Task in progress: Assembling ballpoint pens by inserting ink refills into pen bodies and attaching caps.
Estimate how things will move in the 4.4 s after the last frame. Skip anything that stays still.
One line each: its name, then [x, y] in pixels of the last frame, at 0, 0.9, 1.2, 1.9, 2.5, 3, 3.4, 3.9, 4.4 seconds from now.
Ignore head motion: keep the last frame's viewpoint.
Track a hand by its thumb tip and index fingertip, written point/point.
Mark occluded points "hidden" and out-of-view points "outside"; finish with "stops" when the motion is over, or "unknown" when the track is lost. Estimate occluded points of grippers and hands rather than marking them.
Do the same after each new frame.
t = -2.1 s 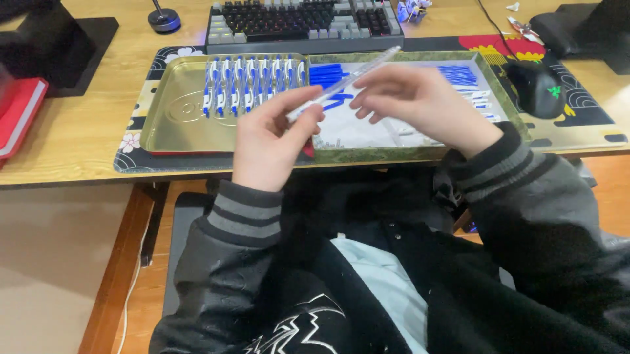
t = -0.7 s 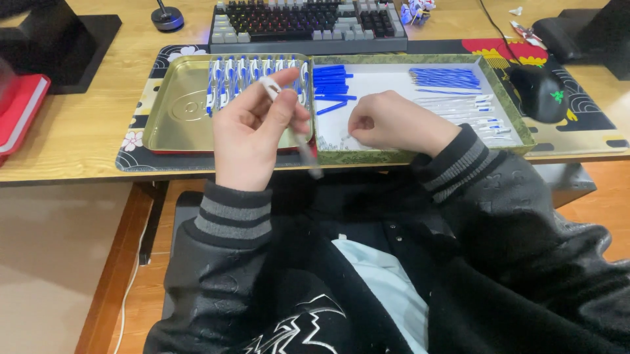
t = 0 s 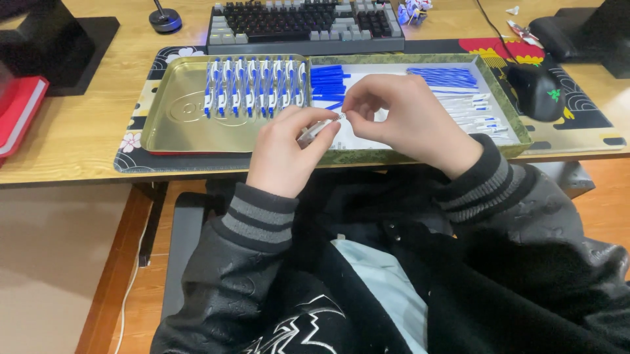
thin blue ink refill: hidden hidden hidden [412, 74] [381, 98] [375, 98] [355, 113] hidden hidden
right hand: [351, 115]/[342, 108] [438, 89]/[448, 86] [445, 89]/[451, 85] [420, 73]/[421, 76] [390, 93]/[388, 97] [384, 95]/[381, 96] [345, 127]/[345, 126] [351, 96]/[351, 91] [357, 99]/[362, 93]

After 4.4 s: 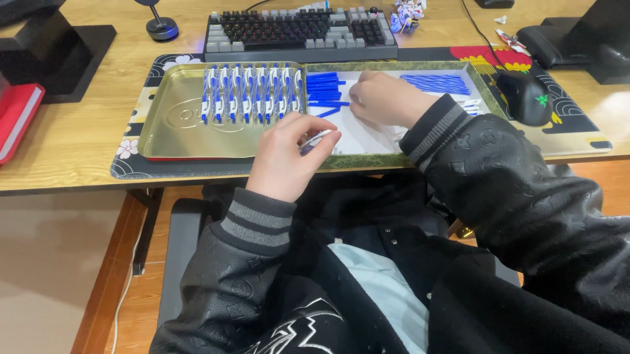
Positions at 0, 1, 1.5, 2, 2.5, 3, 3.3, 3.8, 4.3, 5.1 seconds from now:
clear pen barrel with white clip: [314, 142] [307, 142] [297, 150] [296, 156] [312, 151] [324, 150] [340, 157] [341, 158] [352, 159] [365, 158]
blue pen plunger: hidden hidden [332, 111] [342, 126] [355, 124] [361, 131] [376, 145] [364, 150] [375, 153] [393, 159]
left hand: [333, 134]/[336, 128] [329, 137]/[332, 130] [318, 149]/[320, 140] [318, 151]/[319, 139] [335, 144]/[333, 133] [344, 144]/[348, 135] [362, 151]/[366, 144] [363, 154]/[367, 137] [372, 165]/[373, 142] [374, 163]/[376, 150]
right hand: [353, 106]/[357, 100] [331, 101]/[334, 96] [317, 116]/[313, 115] [337, 123]/[329, 123] [347, 125]/[338, 123] [371, 129]/[369, 124] [385, 145]/[382, 142] [373, 148]/[370, 144] [381, 153]/[376, 145] [401, 156]/[378, 150]

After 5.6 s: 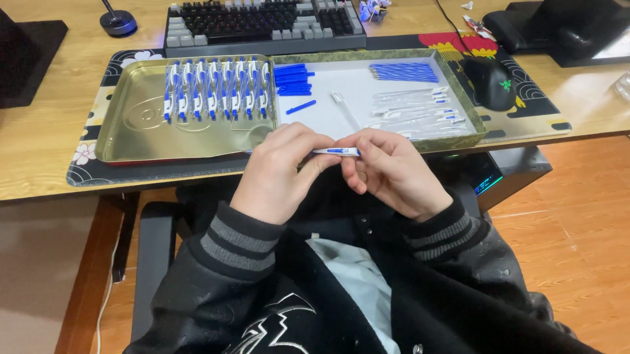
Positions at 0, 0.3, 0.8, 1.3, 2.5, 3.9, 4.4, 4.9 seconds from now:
clear pen barrel with white clip: [327, 151] [333, 145] [321, 134] [126, 77] [161, 88] [163, 77] [164, 76] [160, 93]
blue pen plunger: [356, 152] [357, 143] [347, 129] hidden hidden hidden hidden hidden
clear pen barrel with white clip: hidden hidden hidden hidden hidden hidden [412, 99] [346, 75]
left hand: [336, 154]/[337, 143] [336, 149]/[339, 137] [323, 141]/[325, 126] [128, 89]/[121, 78] [170, 86]/[169, 98] [188, 84]/[172, 75] [187, 84]/[168, 74] [275, 70]/[276, 36]
right hand: [361, 140]/[335, 146] [378, 122]/[336, 134] [375, 125]/[336, 123] [373, 130]/[345, 122] [364, 135]/[344, 137] [395, 108]/[393, 111] [398, 97]/[398, 100] [352, 75]/[353, 69]

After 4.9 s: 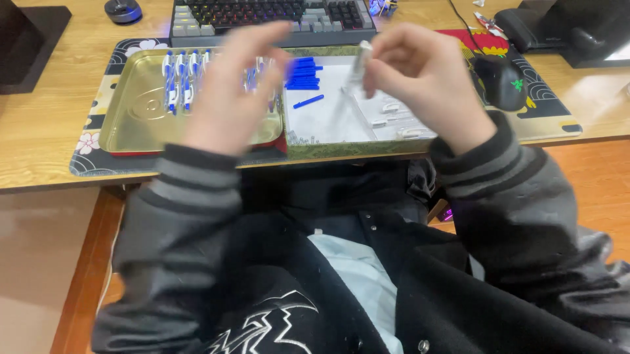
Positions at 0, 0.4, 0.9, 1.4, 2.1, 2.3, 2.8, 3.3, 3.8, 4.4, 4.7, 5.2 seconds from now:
clear pen barrel with white clip: [358, 69] [257, 78] [265, 95] [273, 100] [271, 101] [272, 102] [276, 118] [273, 111] [253, 122] stops
left hand: [286, 62]/[288, 27] [261, 90]/[258, 61] [271, 103]/[274, 76] [278, 109]/[283, 86] [276, 110]/[282, 89] [278, 110]/[285, 91] [292, 110]/[293, 111] [289, 104]/[286, 102] [277, 96]/[284, 95] [281, 100]/[288, 99] stops
right hand: [364, 69]/[366, 63] [309, 116]/[309, 116] [294, 141]/[297, 143] [290, 140]/[294, 135] [303, 117]/[295, 112] [302, 116]/[294, 113] [295, 86]/[294, 85] [295, 92]/[295, 94] [296, 68]/[295, 78] [386, 79]/[398, 86] [384, 79]/[393, 75] [384, 76]/[402, 70]

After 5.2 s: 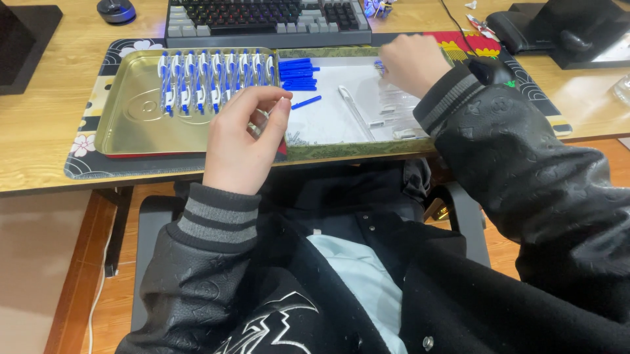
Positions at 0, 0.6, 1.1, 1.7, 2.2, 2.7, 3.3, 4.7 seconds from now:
clear pen barrel with white clip: [256, 126] [276, 120] [291, 128] [275, 117] [265, 118] [264, 119] [256, 117] [325, 154]
thin blue ink refill: hidden [323, 95] [319, 118] [326, 82] hidden hidden hidden hidden
blue pen plunger: [306, 102] [306, 102] [306, 102] [306, 102] [306, 102] [298, 99] [285, 81] [384, 139]
left hand: [281, 102]/[290, 102] [295, 111]/[297, 112] [309, 123]/[310, 122] [296, 109]/[297, 104] [286, 104]/[290, 97] [284, 106]/[287, 101] [279, 108]/[279, 103] [351, 146]/[355, 142]
right hand: [381, 77]/[398, 71] [321, 99]/[316, 100] [321, 124]/[322, 115] [361, 52]/[335, 67] [307, 105]/[302, 90] [306, 96]/[310, 95] [301, 81]/[294, 85] [369, 142]/[359, 135]

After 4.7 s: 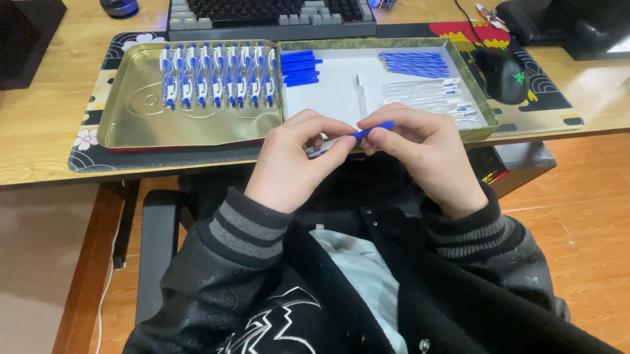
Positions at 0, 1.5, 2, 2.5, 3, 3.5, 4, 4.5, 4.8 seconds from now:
clear pen barrel with white clip: [324, 148] [319, 148] [318, 149] [323, 149] [340, 142] [344, 149] [345, 150] [345, 153] [350, 150]
blue pen plunger: [373, 130] [358, 138] [354, 139] [356, 141] [379, 143] [381, 148] [382, 152] [382, 155] [388, 137]
left hand: [351, 140]/[355, 135] [354, 143]/[355, 136] [351, 143]/[352, 136] [358, 147]/[360, 136] [340, 149]/[346, 141] [346, 152]/[352, 146] [347, 154]/[352, 149] [345, 151]/[351, 152] [354, 157]/[355, 148]
right hand: [369, 136]/[359, 129] [360, 144]/[358, 139] [358, 144]/[355, 139] [363, 142]/[361, 138] [385, 143]/[365, 126] [386, 149]/[362, 146] [384, 152]/[361, 150] [384, 157]/[361, 153] [389, 138]/[368, 141]

